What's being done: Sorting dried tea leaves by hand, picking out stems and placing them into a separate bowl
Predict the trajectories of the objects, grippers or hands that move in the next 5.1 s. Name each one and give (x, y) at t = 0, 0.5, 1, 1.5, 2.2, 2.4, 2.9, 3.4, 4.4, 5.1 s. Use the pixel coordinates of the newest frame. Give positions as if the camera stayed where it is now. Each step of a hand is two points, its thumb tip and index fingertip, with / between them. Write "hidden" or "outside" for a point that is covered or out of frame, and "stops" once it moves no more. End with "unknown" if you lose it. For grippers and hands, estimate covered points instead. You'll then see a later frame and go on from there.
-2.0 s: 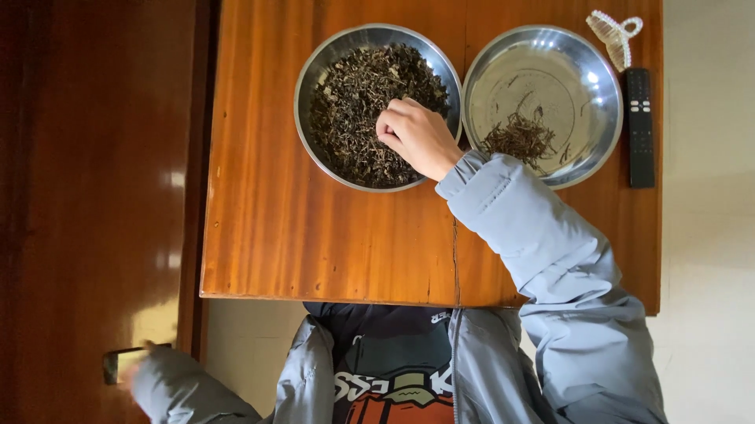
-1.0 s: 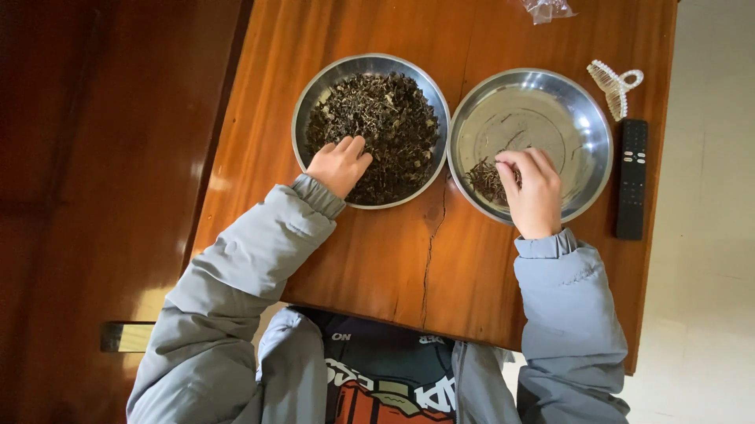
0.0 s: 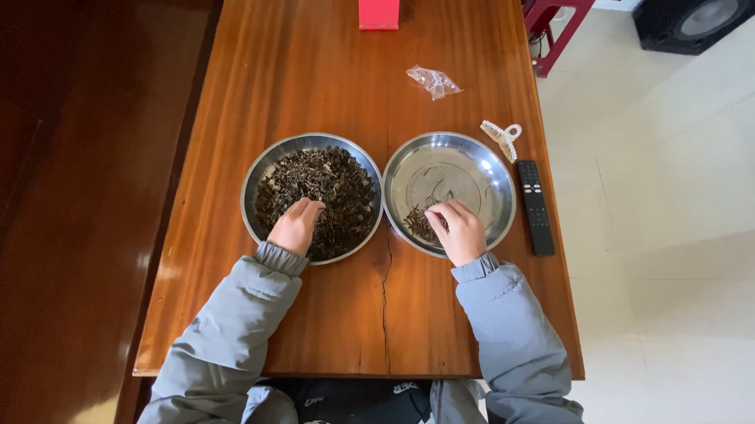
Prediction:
thin brown tea stem: hidden (388, 224) (419, 219) (417, 218) (419, 218) (419, 219) (420, 219) (429, 212) hidden hidden
left hand: (320, 210)/(322, 205) (388, 225)/(387, 224) (419, 223)/(414, 221) (417, 223)/(411, 222) (418, 220)/(415, 217) (418, 222)/(414, 220) (419, 221)/(413, 221) (350, 212)/(341, 220) (310, 180)/(307, 175) (320, 183)/(307, 177)
right hand: (428, 211)/(432, 216) (413, 222)/(414, 224) (419, 216)/(421, 221) (419, 216)/(420, 216) (426, 215)/(423, 212) (426, 217)/(422, 214) (423, 219)/(424, 213) (433, 211)/(431, 208) stops

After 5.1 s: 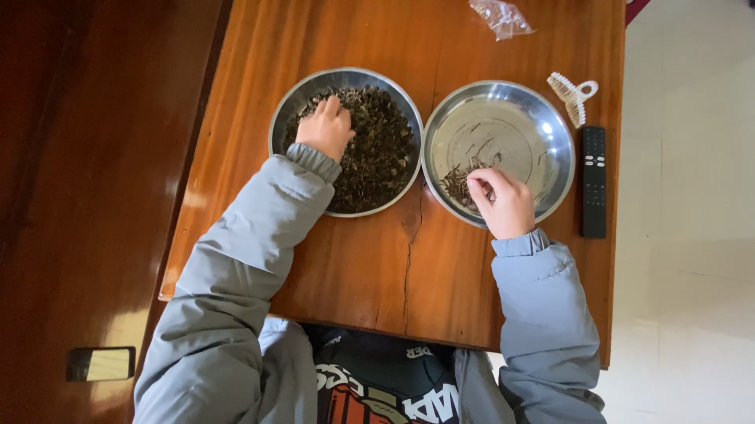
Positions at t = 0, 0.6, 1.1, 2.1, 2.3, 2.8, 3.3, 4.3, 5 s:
thin brown tea stem: hidden hidden (349, 129) (460, 185) (469, 178) hidden hidden hidden hidden
thin brown tea stem: hidden hidden hidden hidden hidden hidden hidden (456, 189) (467, 176)
left hand: (354, 132)/(341, 124) (333, 136)/(341, 119) (343, 131)/(347, 123) (462, 188)/(449, 185) (402, 171)/(392, 174) (349, 166)/(340, 162) (345, 151)/(344, 153) (448, 191)/(452, 191) (337, 175)/(329, 169)
right hand: (472, 179)/(471, 179) (471, 179)/(470, 180) (470, 181)/(468, 180) (467, 179)/(463, 183) (473, 174)/(473, 175) (471, 178)/(471, 176) (469, 180)/(469, 180) (445, 190)/(450, 189) (468, 174)/(474, 173)

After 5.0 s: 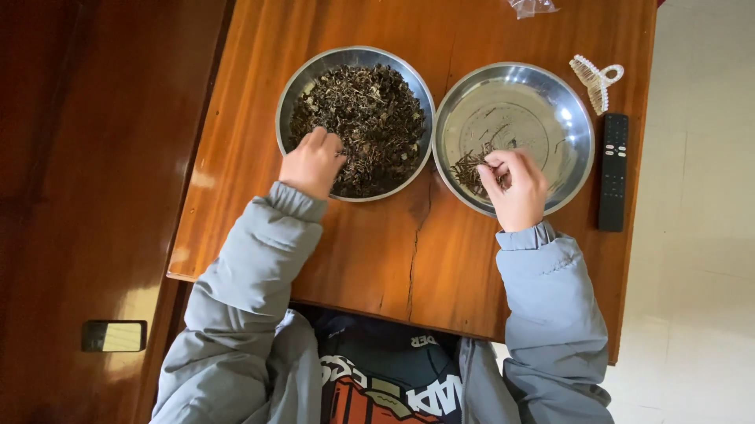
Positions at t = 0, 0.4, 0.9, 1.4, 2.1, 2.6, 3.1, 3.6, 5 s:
thin brown tea stem: hidden hidden hidden (413, 181) (478, 164) hidden hidden hidden hidden
left hand: (347, 159)/(339, 152) (341, 157)/(333, 151) (346, 143)/(340, 143) (414, 178)/(407, 179) (389, 158)/(384, 162) (347, 170)/(345, 161) (350, 167)/(345, 153) (348, 155)/(347, 153) (381, 243)/(369, 241)
right hand: (483, 162)/(489, 161) (481, 166)/(482, 168) (480, 167)/(481, 170) (460, 182)/(461, 183) (482, 166)/(481, 162) (478, 166)/(479, 161) (478, 171)/(476, 168) (478, 174)/(476, 173) (493, 158)/(494, 156)

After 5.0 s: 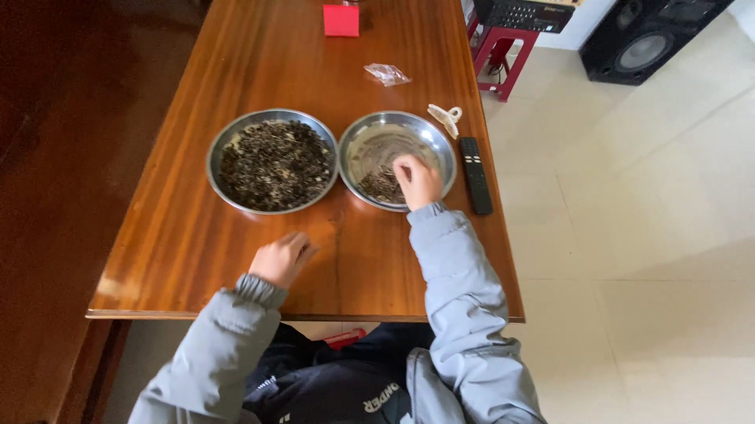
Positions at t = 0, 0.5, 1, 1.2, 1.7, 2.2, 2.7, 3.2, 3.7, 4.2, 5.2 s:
left hand: (316, 246)/(305, 247) (309, 262)/(297, 262) (291, 227)/(278, 232) (282, 192)/(252, 172) (286, 183)/(271, 140) (275, 156)/(273, 139) (272, 139)/(272, 142) (297, 124)/(294, 107) (313, 126)/(306, 121) (293, 132)/(301, 130) (309, 142)/(308, 134)
right hand: (395, 164)/(396, 163) (368, 193)/(366, 193) (384, 199)/(384, 201) (395, 195)/(395, 197) (383, 158)/(384, 162) (384, 156)/(382, 158) (380, 156)/(380, 160) stops

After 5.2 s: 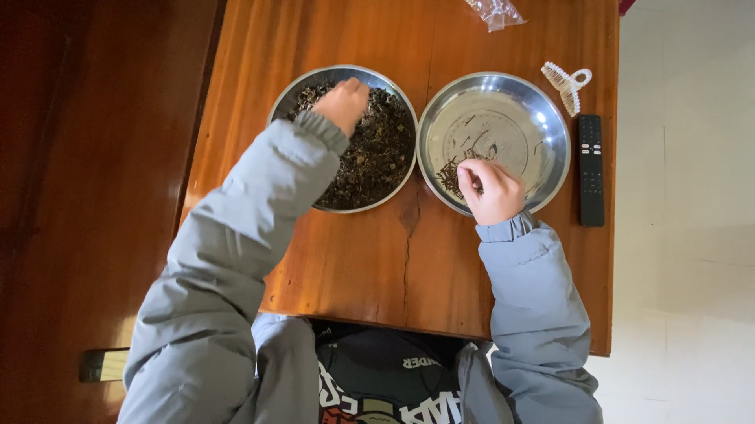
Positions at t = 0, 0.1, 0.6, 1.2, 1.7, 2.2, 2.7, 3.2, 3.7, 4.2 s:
thin brown tea stem: hidden (381, 119) (452, 174) (454, 169) hidden hidden hidden hidden hidden hidden
thin brown tea stem: hidden hidden hidden hidden hidden hidden hidden hidden (347, 124) (404, 180)
left hand: (367, 112)/(367, 102) (379, 127)/(381, 113) (451, 176)/(445, 168) (361, 105)/(354, 88) (350, 94)/(351, 89) (341, 95)/(337, 100) (340, 119)/(338, 112) (341, 115)/(344, 107) (347, 120)/(337, 125) (397, 176)/(399, 178)
right hand: (461, 166)/(462, 167) (457, 167)/(459, 169) (454, 170)/(454, 173) (457, 168)/(460, 170) (458, 170)/(461, 172) (454, 159)/(458, 164) (449, 162)/(454, 164) (457, 165)/(457, 167) (453, 166)/(456, 170) (430, 180)/(436, 184)

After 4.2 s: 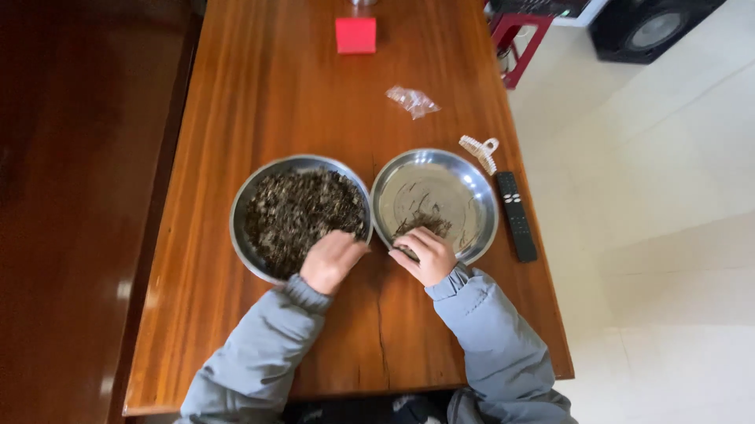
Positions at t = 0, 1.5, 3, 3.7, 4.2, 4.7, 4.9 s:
left hand: (363, 245)/(364, 246) (308, 216)/(311, 214) (350, 230)/(350, 232) (316, 228)/(309, 224) (309, 219)/(301, 220) (310, 242)/(302, 232) (313, 237)/(304, 233)
right hand: (393, 244)/(399, 247) (408, 230)/(409, 233) (401, 232)/(400, 240) (416, 224)/(416, 226) (413, 227)/(413, 231) stops

